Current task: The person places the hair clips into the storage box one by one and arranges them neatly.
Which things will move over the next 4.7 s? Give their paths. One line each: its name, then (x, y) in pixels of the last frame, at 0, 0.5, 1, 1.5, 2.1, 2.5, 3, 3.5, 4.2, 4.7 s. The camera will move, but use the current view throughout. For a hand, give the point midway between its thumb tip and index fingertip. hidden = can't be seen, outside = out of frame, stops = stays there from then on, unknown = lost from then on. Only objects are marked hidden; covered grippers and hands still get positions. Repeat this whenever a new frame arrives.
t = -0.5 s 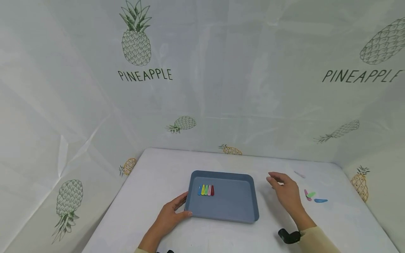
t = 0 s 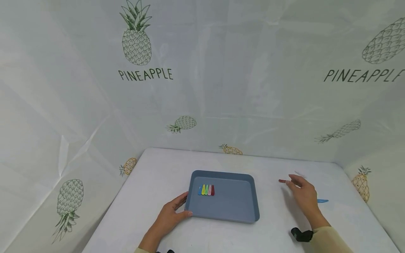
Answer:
red hair clip: (283, 181) (283, 181) (278, 182) (278, 183) (276, 182) (275, 182) (276, 182) (277, 181) (270, 175) (257, 174)
right hand: (293, 181) (291, 181) (285, 180) (284, 183) (282, 184) (281, 183) (280, 183) (282, 181) (275, 175) (261, 173)

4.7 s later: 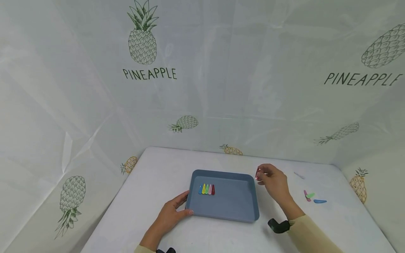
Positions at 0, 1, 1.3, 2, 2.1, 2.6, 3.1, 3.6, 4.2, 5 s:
red hair clip: (258, 174) (226, 180) (222, 184) (218, 188) stops
right hand: (262, 173) (229, 180) (224, 183) (219, 187) (219, 187) (219, 189) (218, 189) (218, 189) (218, 189) (219, 186)

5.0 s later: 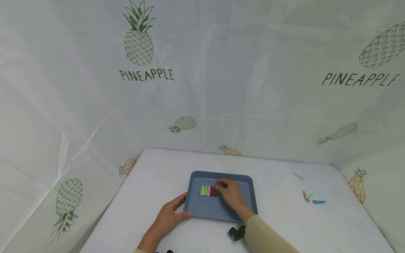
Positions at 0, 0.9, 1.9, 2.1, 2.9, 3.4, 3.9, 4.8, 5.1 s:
blue hair clip: (319, 202) (319, 202) (319, 202) (319, 201) (319, 201) (319, 201) (319, 200) (293, 192) (282, 188)
right hand: (218, 187) (271, 180) (331, 205) (328, 202) (328, 203) (327, 202) (328, 199) (300, 191) (287, 187)

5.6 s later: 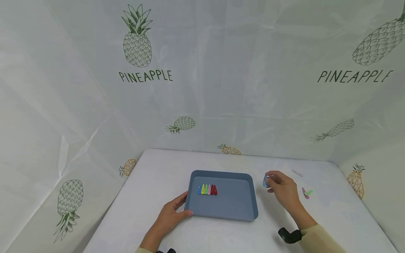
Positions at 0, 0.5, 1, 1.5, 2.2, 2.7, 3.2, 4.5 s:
blue hair clip: (265, 181) (250, 180) (239, 180) (227, 184) (220, 188) stops
right hand: (270, 179) (254, 178) (241, 178) (229, 182) (222, 187) stops

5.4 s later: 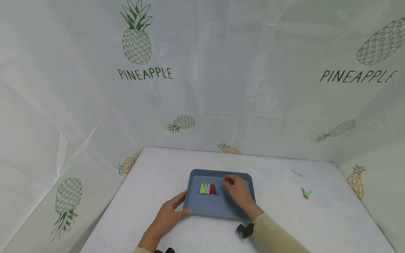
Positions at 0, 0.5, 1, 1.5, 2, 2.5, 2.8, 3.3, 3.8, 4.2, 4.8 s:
light green hair clip: (308, 193) (308, 193) (308, 193) hidden hidden hidden (310, 191) (310, 190) (309, 189) (306, 188) (288, 184)
right hand: (225, 183) (241, 178) (267, 178) (296, 185) (315, 189) (313, 191) (315, 193) (315, 194) (317, 191) (314, 188) (292, 183)

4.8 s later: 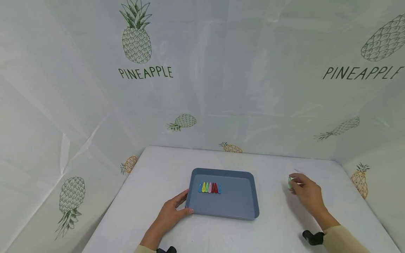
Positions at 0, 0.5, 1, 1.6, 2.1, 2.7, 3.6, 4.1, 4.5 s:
light green hair clip: (290, 183) (281, 181) (272, 180) (259, 176) (245, 177) (231, 181) (224, 188) stops
right hand: (294, 182) (285, 180) (276, 178) (262, 173) (248, 175) (233, 180) (226, 187) stops

